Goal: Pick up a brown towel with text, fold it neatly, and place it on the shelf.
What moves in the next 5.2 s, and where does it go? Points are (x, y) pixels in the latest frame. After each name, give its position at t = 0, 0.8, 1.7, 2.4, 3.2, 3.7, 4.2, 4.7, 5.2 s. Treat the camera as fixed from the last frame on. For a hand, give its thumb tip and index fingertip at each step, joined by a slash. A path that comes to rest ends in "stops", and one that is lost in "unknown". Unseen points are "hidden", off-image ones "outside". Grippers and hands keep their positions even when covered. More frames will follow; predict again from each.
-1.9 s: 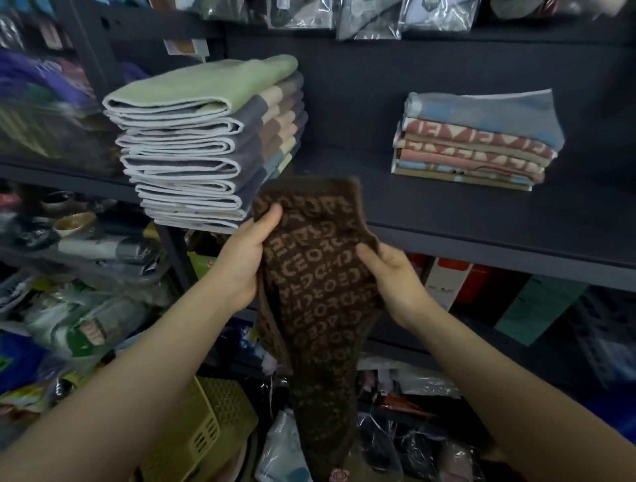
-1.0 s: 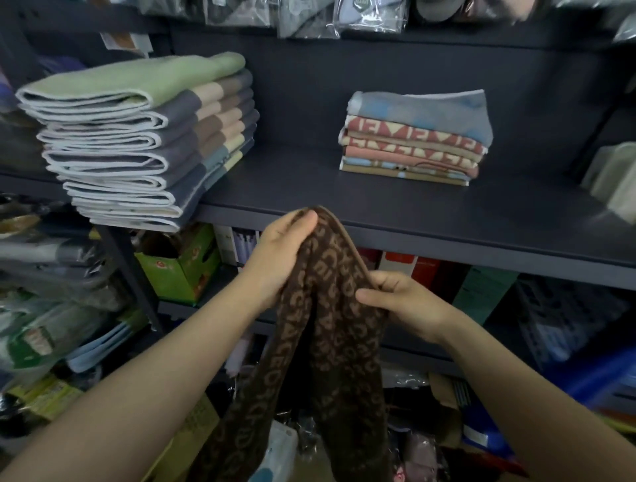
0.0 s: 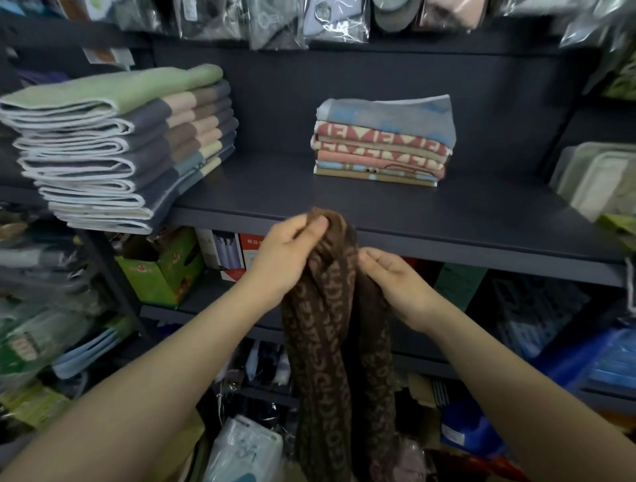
brown towel with text: (333, 338) (357, 327) (366, 357) (337, 358) (366, 389) (356, 383) (364, 401) (344, 370) (345, 350)
left hand: (324, 214)/(343, 220) (331, 239)/(339, 244) (363, 275)/(352, 273) (340, 275)/(347, 281) (356, 292)/(374, 294) (369, 304)/(379, 311) (350, 300)/(366, 307) (350, 292)/(353, 298) (286, 266)/(289, 268)
right hand: (352, 253)/(336, 270) (365, 276)/(368, 286) (372, 275)/(372, 285) (377, 291)/(368, 287) (363, 308)/(365, 311) (368, 329)/(375, 330) (370, 330)/(375, 334) (366, 338)/(367, 340) (438, 335)/(451, 359)

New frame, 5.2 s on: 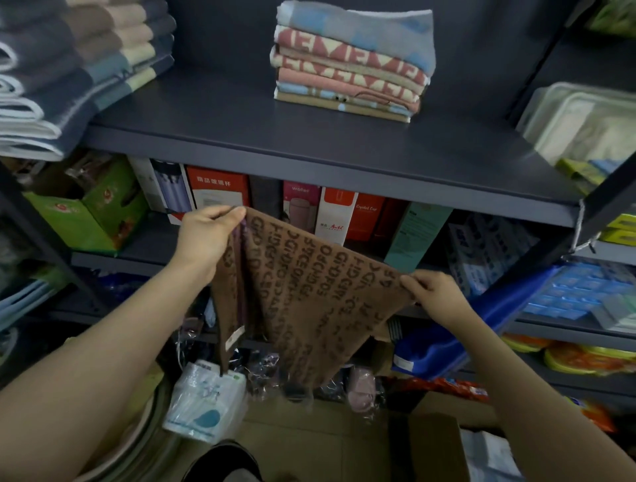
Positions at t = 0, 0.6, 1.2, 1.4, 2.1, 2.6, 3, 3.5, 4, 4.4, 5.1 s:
brown towel with text: (308, 293) (324, 337) (323, 308) (322, 325) (295, 266) (303, 287) (299, 260) (197, 207) outside outside (58, 25)
left hand: (242, 205)/(246, 207) (343, 219)/(342, 227) (338, 242)/(343, 231) (334, 243)/(344, 229) (281, 187)/(293, 186) (257, 196)/(268, 196) (229, 175)/(240, 176) (64, 86)/(78, 84) outside outside outside
right hand: (400, 276)/(411, 299) (352, 251)/(336, 251) (348, 262)/(339, 256) (337, 249)/(328, 242) (334, 281)/(330, 267) (346, 246)/(367, 250) (341, 208)/(355, 207) (228, 101)/(228, 93) outside outside outside

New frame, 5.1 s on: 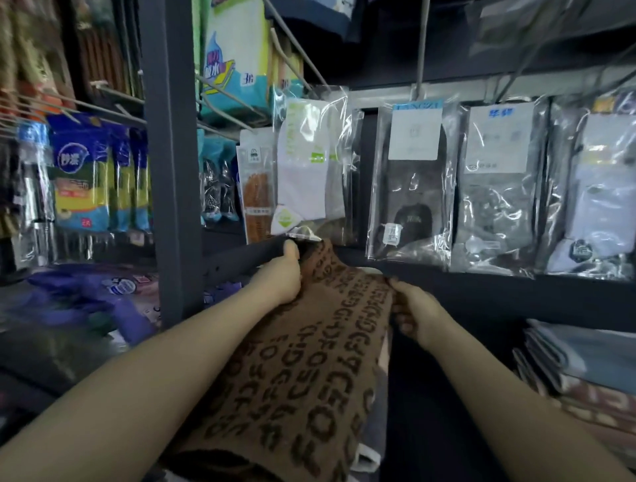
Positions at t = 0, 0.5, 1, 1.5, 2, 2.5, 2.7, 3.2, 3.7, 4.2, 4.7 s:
brown towel with text: (313, 358) (319, 338) (309, 362) (285, 371) (304, 334) (316, 374) (323, 343) (317, 322) (306, 336) (295, 346) (295, 346)
stack of checked towels with a green towel: (370, 437) (370, 437) (370, 437) (370, 437) (370, 437) (370, 437) (370, 437) (370, 437) (370, 437) (370, 437) outside
left hand: (296, 273)/(292, 253) (291, 270)/(303, 250) (344, 307)/(360, 298) (307, 320)/(307, 302) (311, 271)/(309, 251) (349, 353)/(352, 345) (331, 292)/(321, 300) (323, 371)/(314, 309) (347, 389)/(347, 300) (316, 461)/(308, 386) outside/(278, 443)
right hand: (385, 281)/(386, 297) (372, 269)/(376, 278) (364, 316)/(373, 298) (322, 433)/(323, 375) (325, 401)/(336, 383) (411, 286)/(406, 312) (369, 272)/(369, 287) (364, 277)/(378, 280) (350, 276)/(348, 273) (381, 336)/(373, 346) (369, 324)/(348, 345)

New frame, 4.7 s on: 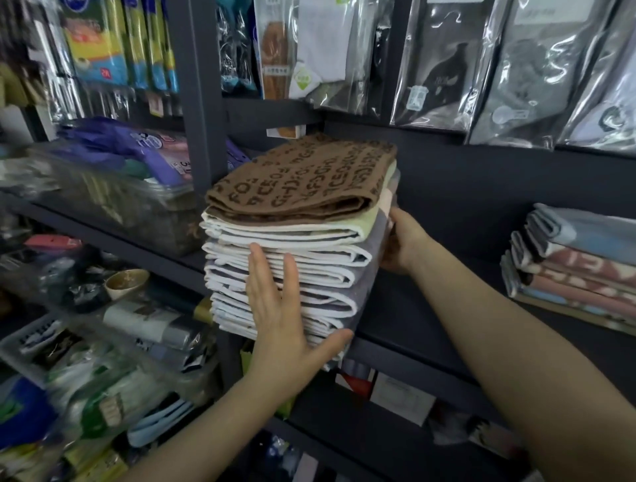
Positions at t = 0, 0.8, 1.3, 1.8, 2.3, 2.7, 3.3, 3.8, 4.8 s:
brown towel with text: (306, 179) (376, 189) (430, 172) (434, 169) (425, 165) (415, 166) (439, 168) (432, 166) (396, 162)
stack of checked towels with a green towel: (308, 273) (357, 277) (402, 243) (405, 227) (394, 223) (398, 224) (414, 226) (396, 216) (387, 222)
left hand: (350, 315)/(290, 244) (323, 319)/(303, 253) (302, 238)/(295, 217) (313, 213)/(290, 191) (356, 261)/(366, 204) (393, 249)/(376, 195) (310, 174)/(306, 166) (294, 156)/(297, 165) (336, 158)/(347, 143)
right hand: (378, 193)/(356, 214) (429, 274)/(435, 275) (415, 272)/(416, 276) (420, 249)/(411, 256) (468, 271)/(510, 248) (494, 268)/(510, 248) (358, 191)/(354, 178) (360, 169)/(354, 158) (461, 188)/(464, 174)

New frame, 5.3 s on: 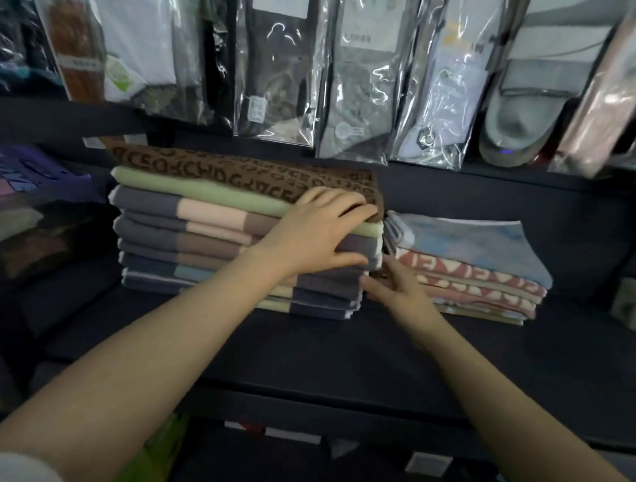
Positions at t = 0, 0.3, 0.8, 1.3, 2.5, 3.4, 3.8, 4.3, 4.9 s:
brown towel with text: (248, 172) (248, 172) (248, 172) (248, 172) (248, 172) (248, 172) (237, 171) (236, 182) (254, 178)
stack of checked towels with a green towel: (243, 244) (248, 245) (248, 244) (247, 244) (233, 246) (235, 247) (225, 248) (244, 251) (244, 251)
left hand: (358, 256)/(365, 209) (340, 225)/(347, 191) (337, 263)/(339, 251) (320, 249)/(321, 239) (240, 217)/(253, 209) (166, 208)/(171, 202) (156, 203)/(159, 191) (227, 228)/(201, 189) (280, 284)/(302, 256)
right hand: (357, 279)/(356, 258) (332, 279)/(355, 251) (361, 271)/(371, 267) (357, 287)/(365, 291) (349, 273)/(346, 250) (318, 223)/(314, 213) (266, 182)/(292, 162) (293, 187)/(311, 193) (326, 305)/(339, 310)

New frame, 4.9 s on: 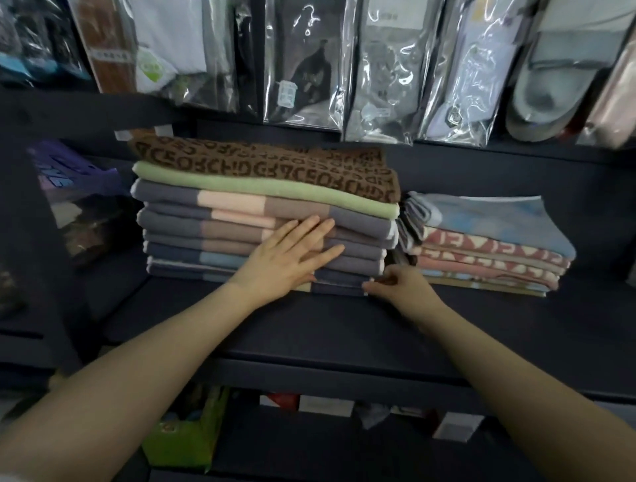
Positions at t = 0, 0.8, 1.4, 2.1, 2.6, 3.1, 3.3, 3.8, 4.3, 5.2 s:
stack of checked towels with a green towel: (260, 234) (260, 234) (260, 234) (260, 234) (260, 234) (260, 234) (260, 234) (260, 234) (260, 234) (305, 235)
left hand: (313, 267)/(335, 238) (333, 264)/(353, 263) (374, 251)/(366, 247) (401, 204)/(396, 204) (337, 233)/(342, 209) (171, 212)/(167, 206) (180, 207)/(180, 207) (150, 200)/(159, 204) (171, 217)/(168, 217) (226, 249)/(199, 227)
right hand: (359, 285)/(370, 289) (383, 288)/(388, 288) (384, 268)/(397, 261) (393, 231)/(402, 251) (388, 236)/(397, 231) (296, 254)/(283, 238) (287, 247)/(278, 235) (298, 245)/(292, 245) (314, 264)/(299, 231) (383, 263)/(393, 255)

